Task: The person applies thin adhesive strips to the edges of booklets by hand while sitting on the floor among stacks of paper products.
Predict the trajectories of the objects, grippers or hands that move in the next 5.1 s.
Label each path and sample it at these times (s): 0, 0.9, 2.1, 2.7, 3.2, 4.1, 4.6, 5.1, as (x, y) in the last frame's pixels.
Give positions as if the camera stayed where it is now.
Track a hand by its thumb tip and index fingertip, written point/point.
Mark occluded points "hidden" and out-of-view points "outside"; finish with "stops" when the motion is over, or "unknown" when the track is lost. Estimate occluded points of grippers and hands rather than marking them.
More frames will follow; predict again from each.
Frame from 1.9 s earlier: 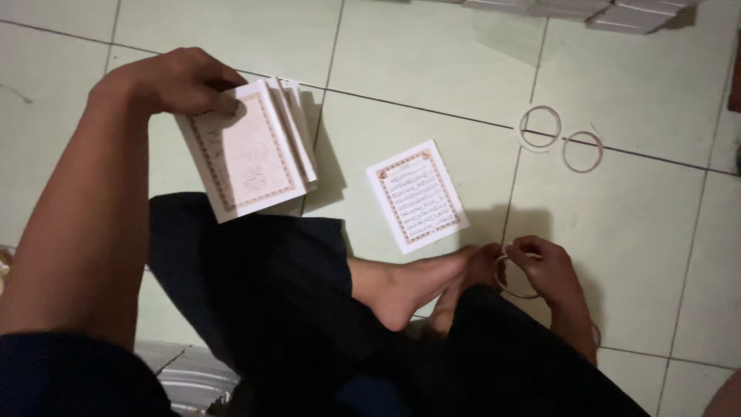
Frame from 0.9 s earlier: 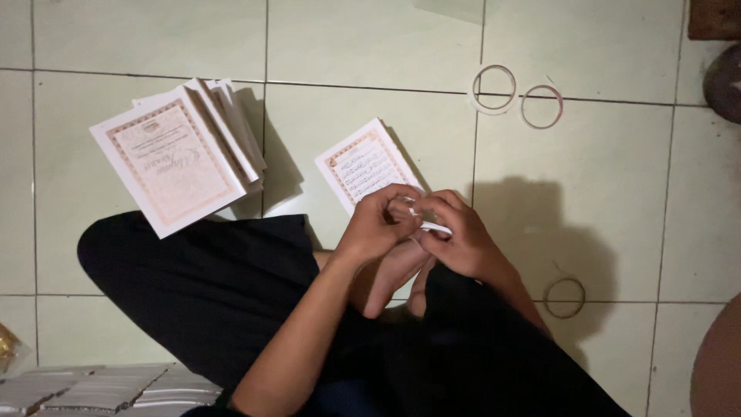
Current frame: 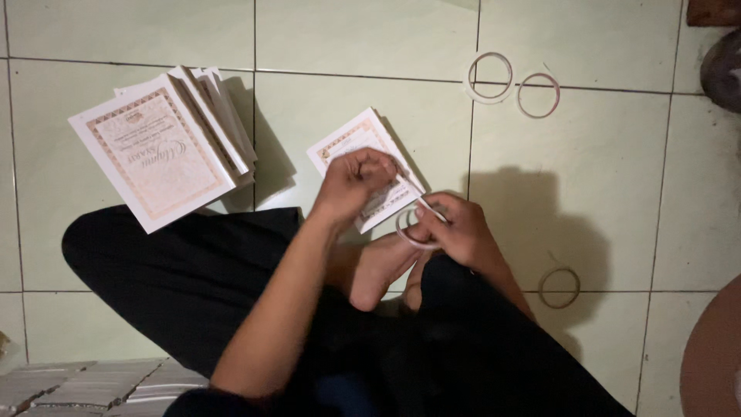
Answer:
thin white tape roll: (421, 227) (429, 223) (462, 216) (466, 221) (457, 233) (531, 233) (561, 267) (543, 252)
left hand: (398, 179)/(397, 171) (388, 156)/(389, 151) (416, 229)/(412, 202) (447, 219)/(442, 212) (457, 213)/(460, 223) (490, 247)/(492, 236) (492, 274)/(485, 272) (450, 207)/(461, 221)
right hand: (420, 217)/(419, 209) (432, 205)/(431, 196) (452, 213)/(443, 194) (459, 214)/(449, 200) (457, 216)/(454, 222) (553, 221)/(548, 225) (565, 240)/(563, 245) (550, 237)/(545, 240)

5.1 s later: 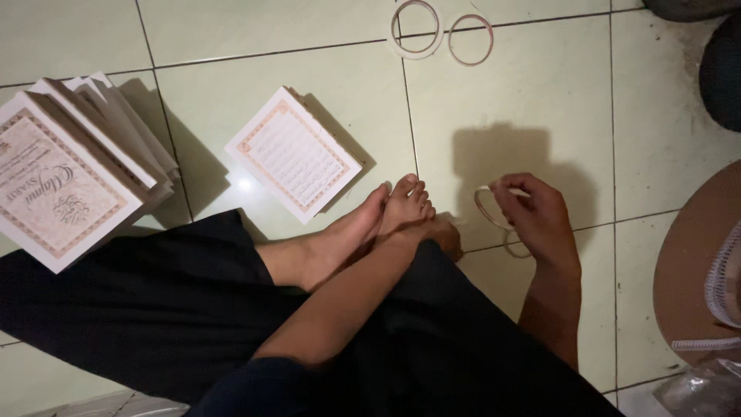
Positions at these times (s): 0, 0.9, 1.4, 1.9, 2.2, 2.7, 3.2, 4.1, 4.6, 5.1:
thin white tape roll: (497, 207) (451, 205) (443, 208) (440, 212) (437, 214) (425, 205) (397, 182) (352, 161) (344, 158) (343, 163)
left hand: (404, 176)/(417, 189) (420, 178)/(422, 185) (419, 175)/(425, 186) (417, 183)/(419, 194) (418, 184)/(417, 195) (416, 185)/(414, 200) (440, 209)/(446, 207) (423, 179)/(415, 197) (408, 175)/(413, 188) (335, 168)/(305, 131)
right hand: (501, 191)/(497, 194) (484, 200)/(490, 194) (473, 207)/(477, 204) (468, 214)/(470, 210) (466, 214)/(468, 211) (448, 201)/(450, 196) (410, 167)/(408, 167) (348, 148)/(345, 145) (341, 158)/(332, 146) (346, 170)/(326, 143)

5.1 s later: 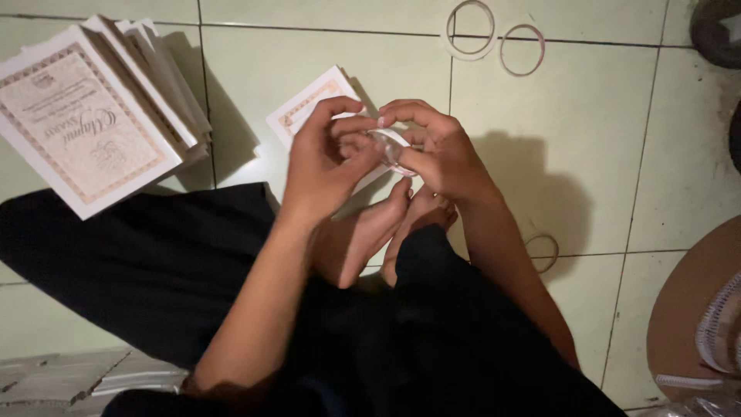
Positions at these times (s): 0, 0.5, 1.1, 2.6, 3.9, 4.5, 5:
thin white tape roll: (394, 152) (385, 148) (424, 117) (420, 198) (416, 197) stops
left hand: (386, 155)/(360, 113) (391, 173)/(381, 127) (395, 202)/(383, 150) (342, 80)/(343, 83) (340, 75)/(341, 76) stops
right hand: (394, 159)/(380, 129) (395, 181)/(379, 157) (390, 175)/(394, 150) (413, 182)/(415, 184) (407, 176)/(407, 182) stops

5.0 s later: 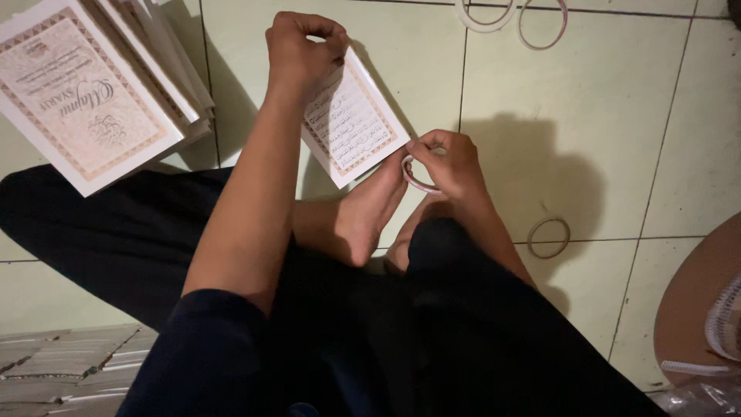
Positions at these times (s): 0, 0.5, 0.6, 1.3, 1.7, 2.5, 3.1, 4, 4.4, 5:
thin white tape roll: (424, 173) (428, 159) (430, 148) (450, 184) (447, 186) (454, 190) (446, 188) (416, 165) (421, 173) (421, 182)
white booklet with ornate border: (346, 119) (346, 119) (346, 119) (331, 109) (339, 137) (187, 135) (89, 108) (79, 102) stops
left hand: (343, 45)/(349, 48) (343, 48)/(347, 50) (344, 48)/(348, 50) (399, 119)/(387, 83) (405, 193)/(400, 165) (146, 130)/(139, 33) (79, 41)/(79, 39) (405, 168)/(399, 136) (409, 180)/(409, 146) (402, 195)/(412, 162)
right hand: (412, 150)/(414, 159) (423, 155)/(415, 156) (431, 153)/(424, 161) (447, 158)/(448, 161) (461, 156)/(453, 163) (466, 163)/(458, 170) (456, 161)/(452, 166) (404, 182)/(400, 155) (413, 184)/(411, 159) (419, 189)/(404, 173)

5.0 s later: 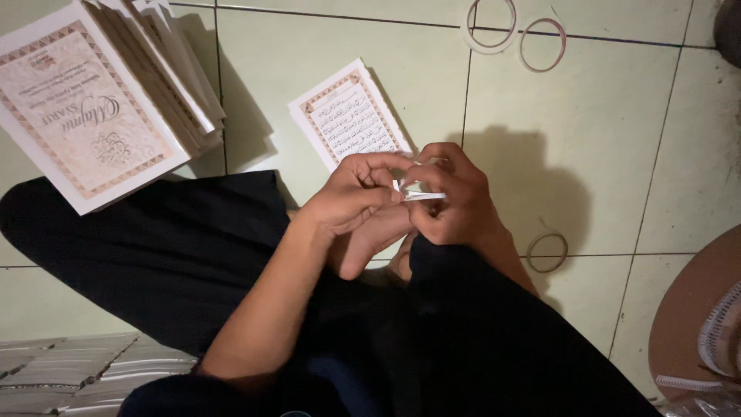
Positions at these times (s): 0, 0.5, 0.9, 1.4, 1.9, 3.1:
thin white tape roll: (424, 195) (424, 188) (423, 177) (416, 185) (413, 189) (408, 186)
left hand: (403, 207)/(414, 174) (401, 210)/(413, 165) (386, 143)/(386, 136) (367, 95)/(371, 93) (359, 75)/(366, 74) (361, 71)/(363, 70)
right hand: (421, 202)/(407, 186) (422, 197)/(414, 187) (418, 177)/(417, 173) (423, 167)/(423, 183) (417, 171)/(415, 174) (415, 166)/(413, 171)

